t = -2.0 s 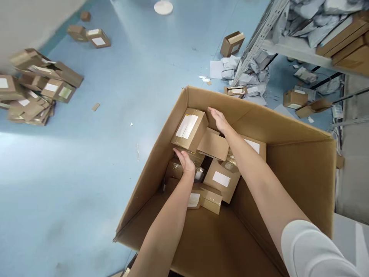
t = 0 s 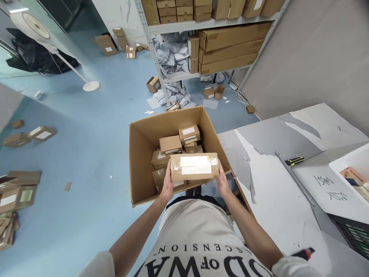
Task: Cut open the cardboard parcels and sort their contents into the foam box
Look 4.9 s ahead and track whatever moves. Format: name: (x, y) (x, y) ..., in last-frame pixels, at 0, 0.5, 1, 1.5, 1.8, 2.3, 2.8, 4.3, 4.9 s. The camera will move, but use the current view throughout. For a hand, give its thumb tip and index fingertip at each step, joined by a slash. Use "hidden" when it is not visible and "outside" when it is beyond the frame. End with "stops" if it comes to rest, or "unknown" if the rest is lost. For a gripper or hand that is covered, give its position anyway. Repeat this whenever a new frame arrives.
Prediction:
small taped cardboard parcel: (194, 166) (208, 162) (266, 181) (306, 217) (299, 215) (291, 213) (299, 213) (285, 206) (305, 214)
left hand: (169, 183)/(169, 161) (185, 167)/(185, 152) (249, 174)/(248, 159) (295, 202)/(288, 187) (289, 199)/(284, 186) (274, 199)/(277, 189) (282, 196)/(283, 188) (265, 195)/(265, 189) (291, 192)/(287, 187)
right hand: (221, 174)/(217, 160) (235, 177)/(232, 163) (292, 214)/(291, 199) (324, 251)/(323, 242) (310, 241)/(316, 240) (287, 234)/(300, 235) (311, 242)/(305, 235) (285, 235)/(289, 232) (331, 244)/(317, 241)

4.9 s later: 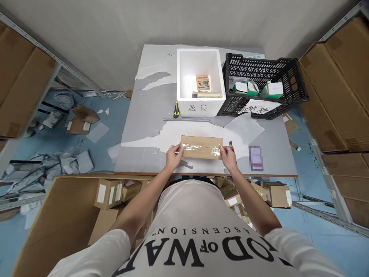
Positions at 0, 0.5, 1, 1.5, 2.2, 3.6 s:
left hand: (183, 149)/(182, 145) (184, 149)/(183, 146) (178, 150)/(180, 146) (184, 157)/(184, 154) (181, 148)/(181, 153) (179, 150)/(179, 149)
right hand: (221, 148)/(220, 150) (218, 148)/(218, 151) (222, 148)/(218, 149) (215, 159)/(213, 154) (214, 149)/(213, 155) (216, 150)/(215, 153)

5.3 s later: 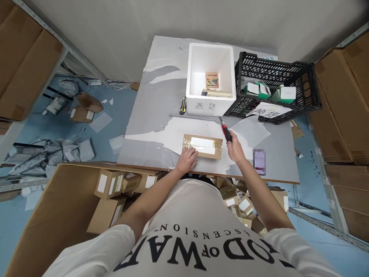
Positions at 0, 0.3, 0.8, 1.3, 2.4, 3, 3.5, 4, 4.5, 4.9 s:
red and black utility knife: hidden (196, 146) (200, 147) (258, 163) (233, 154) (234, 154) (233, 157) (233, 166) (233, 171) (242, 159)
left hand: (196, 160)/(199, 153) (196, 161)/(199, 153) (195, 161)/(198, 152) (196, 160)/(199, 152) (198, 159)/(197, 137) (199, 158)/(197, 137) (199, 158)/(197, 137) (199, 159)/(197, 137) (200, 160)/(197, 137) (196, 144)/(194, 132)

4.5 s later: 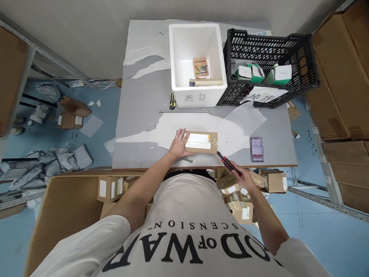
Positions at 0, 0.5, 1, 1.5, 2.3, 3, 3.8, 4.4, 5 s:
small taped cardboard parcel: (200, 142) (199, 143) (198, 142) (202, 141) (202, 140) (202, 140) (194, 138) stops
red and black utility knife: (229, 164) (237, 151) (224, 149) (218, 121) hidden (226, 154) (223, 129) (230, 150) (228, 145)
left hand: (195, 156)/(190, 132) (189, 140)/(186, 128) (180, 133)/(180, 132) (193, 159)/(191, 156) (197, 154)/(188, 141) (188, 126)/(187, 121) (180, 145)/(174, 130) (192, 152)/(189, 127) (190, 151)/(190, 129)
right hand: (232, 172)/(230, 163) (236, 155)/(236, 154) (225, 150)/(224, 149) (217, 122)/(219, 122) unknown

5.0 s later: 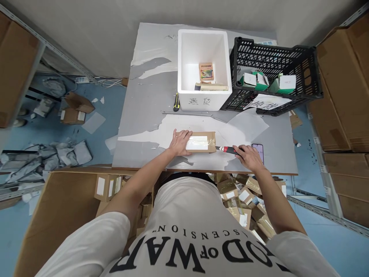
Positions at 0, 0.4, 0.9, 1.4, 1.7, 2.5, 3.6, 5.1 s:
left hand: (191, 154)/(192, 132) (191, 153)/(191, 132) (192, 155)/(191, 132) (193, 156)/(191, 133) (194, 157)/(191, 132) (195, 154)/(191, 133) (194, 155)/(191, 136) (191, 164)/(193, 151)
right hand: (236, 155)/(232, 147) (233, 153)/(230, 145) (237, 152)/(235, 144) (232, 149)/(229, 143) (229, 149)/(227, 144) (230, 154)/(226, 147) (239, 159)/(239, 151) (202, 142)/(197, 135)

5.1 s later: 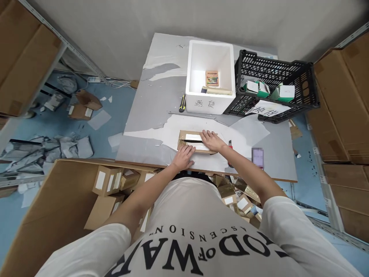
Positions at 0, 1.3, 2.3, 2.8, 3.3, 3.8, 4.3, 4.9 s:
left hand: (194, 161)/(196, 148) (181, 150)/(185, 132) (194, 148)/(192, 146) (193, 149)/(182, 132) (193, 154)/(180, 131) stops
right hand: (205, 140)/(201, 134) (203, 148)/(202, 142) (207, 144)/(203, 144) (207, 150)/(219, 134) (207, 152)/(220, 135) (199, 149)/(203, 140) unknown

